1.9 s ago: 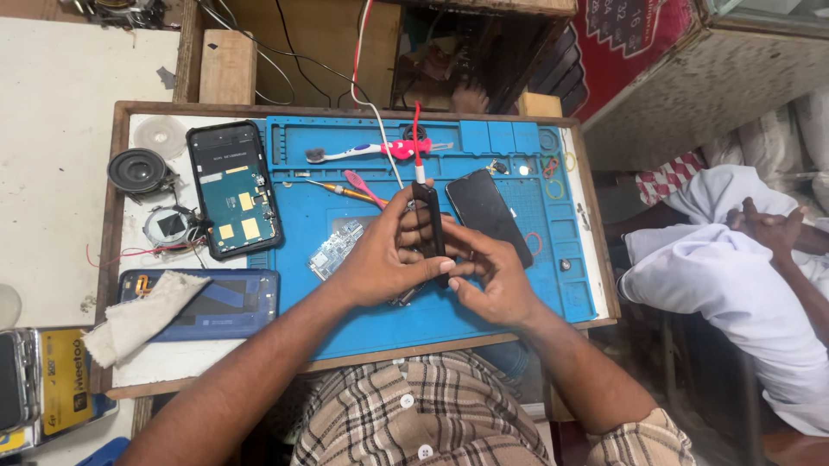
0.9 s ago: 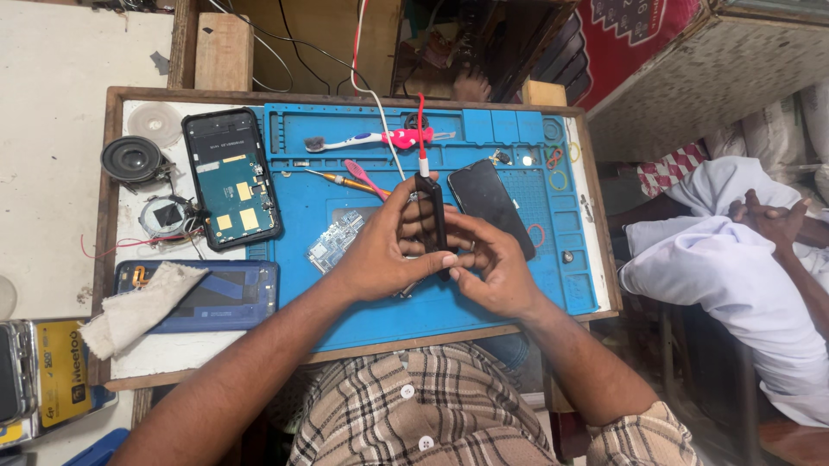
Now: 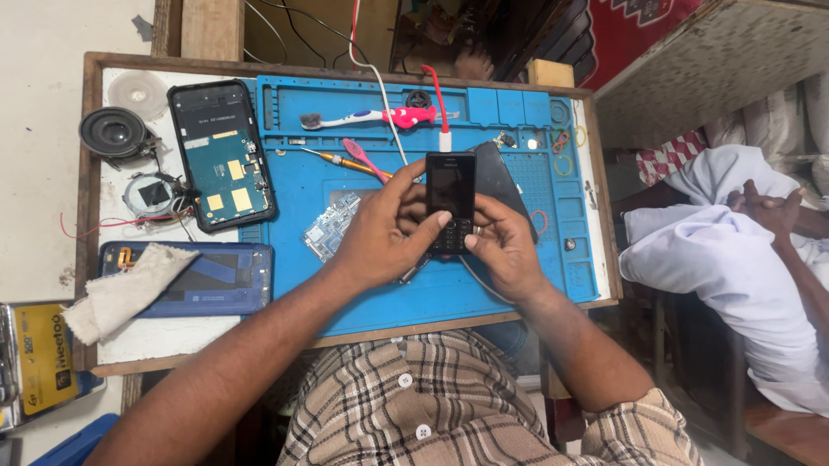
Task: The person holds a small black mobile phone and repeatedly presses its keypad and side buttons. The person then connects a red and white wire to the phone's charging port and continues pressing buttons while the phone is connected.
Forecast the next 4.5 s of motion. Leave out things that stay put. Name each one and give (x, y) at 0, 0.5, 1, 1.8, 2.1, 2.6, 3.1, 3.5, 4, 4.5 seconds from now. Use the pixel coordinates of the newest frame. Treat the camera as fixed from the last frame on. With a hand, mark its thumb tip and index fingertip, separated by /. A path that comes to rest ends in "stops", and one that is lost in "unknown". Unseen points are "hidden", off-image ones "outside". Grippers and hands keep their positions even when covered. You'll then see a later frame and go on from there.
black keypad phone: (449, 205) (464, 209) (454, 221) (539, 181) (549, 170) (558, 165) (501, 182) (500, 188) (492, 192) (479, 200)
red charging cable: (438, 93) (438, 93) (420, 111) (392, 99) (409, 111) (443, 114) (477, 103) (421, 72) (381, 78) (381, 75)
slim pink brush: (373, 167) (373, 167) (373, 167) (373, 167) (373, 167) (450, 196) (464, 201) (452, 206) stops
left hand: (444, 219)/(435, 157) (437, 201)/(434, 161) (439, 162)/(437, 158) (346, 151)/(344, 137) (359, 161)/(364, 148) (398, 152)/(400, 136) (440, 143)/(443, 125) (414, 89)/(406, 78) (365, 120)/(363, 90) (453, 197)/(465, 152)
right hand: (467, 239)/(454, 196) (478, 229)/(463, 201) (472, 236)/(461, 203) (544, 208)/(531, 171) (554, 196)/(540, 158) (561, 193)/(550, 158) (513, 205)/(500, 173) (511, 210)/(497, 178) (504, 212)/(489, 178) (490, 220)/(474, 188)

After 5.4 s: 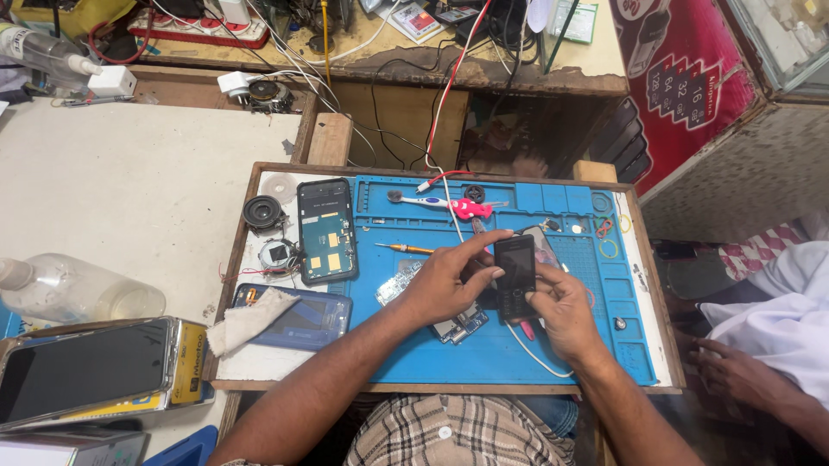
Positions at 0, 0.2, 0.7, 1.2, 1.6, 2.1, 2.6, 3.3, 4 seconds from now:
black keypad phone: (516, 277) (516, 277) (516, 278) (511, 276) (507, 268) (490, 266) stops
left hand: (496, 276)/(509, 231) (496, 276)/(509, 231) (496, 276)/(509, 231) (494, 274)/(502, 230) (505, 287)/(495, 211) (506, 295)/(479, 204) (504, 296)/(485, 207) (500, 293)/(485, 207) (510, 308)/(500, 216)
right hand: (529, 296)/(514, 267) (530, 296)/(513, 268) (528, 295)/(512, 268) (524, 299)/(513, 269) (512, 298)/(513, 258) (511, 306)/(504, 257) (506, 307)/(503, 256) (500, 306)/(499, 253) (498, 315)/(497, 256)

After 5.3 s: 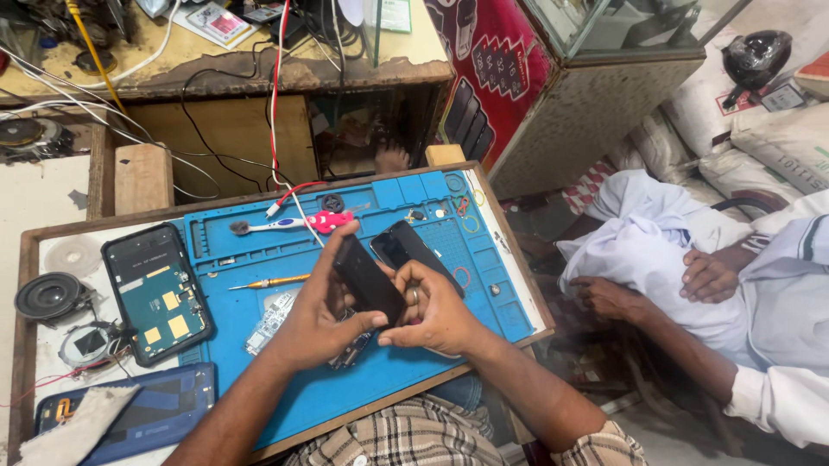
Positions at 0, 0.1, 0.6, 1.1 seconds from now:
black keypad phone: (369, 281) (364, 278) (375, 294) (334, 287)
black phone back cover: (369, 281) (364, 278) (393, 262) (467, 232)
left hand: (384, 320)/(355, 223) (381, 315)/(348, 219) (387, 324)/(346, 223) (315, 261)/(345, 231)
right hand: (385, 341)/(392, 293) (384, 340)/(391, 291) (423, 293)/(411, 259) (484, 223)/(478, 220)

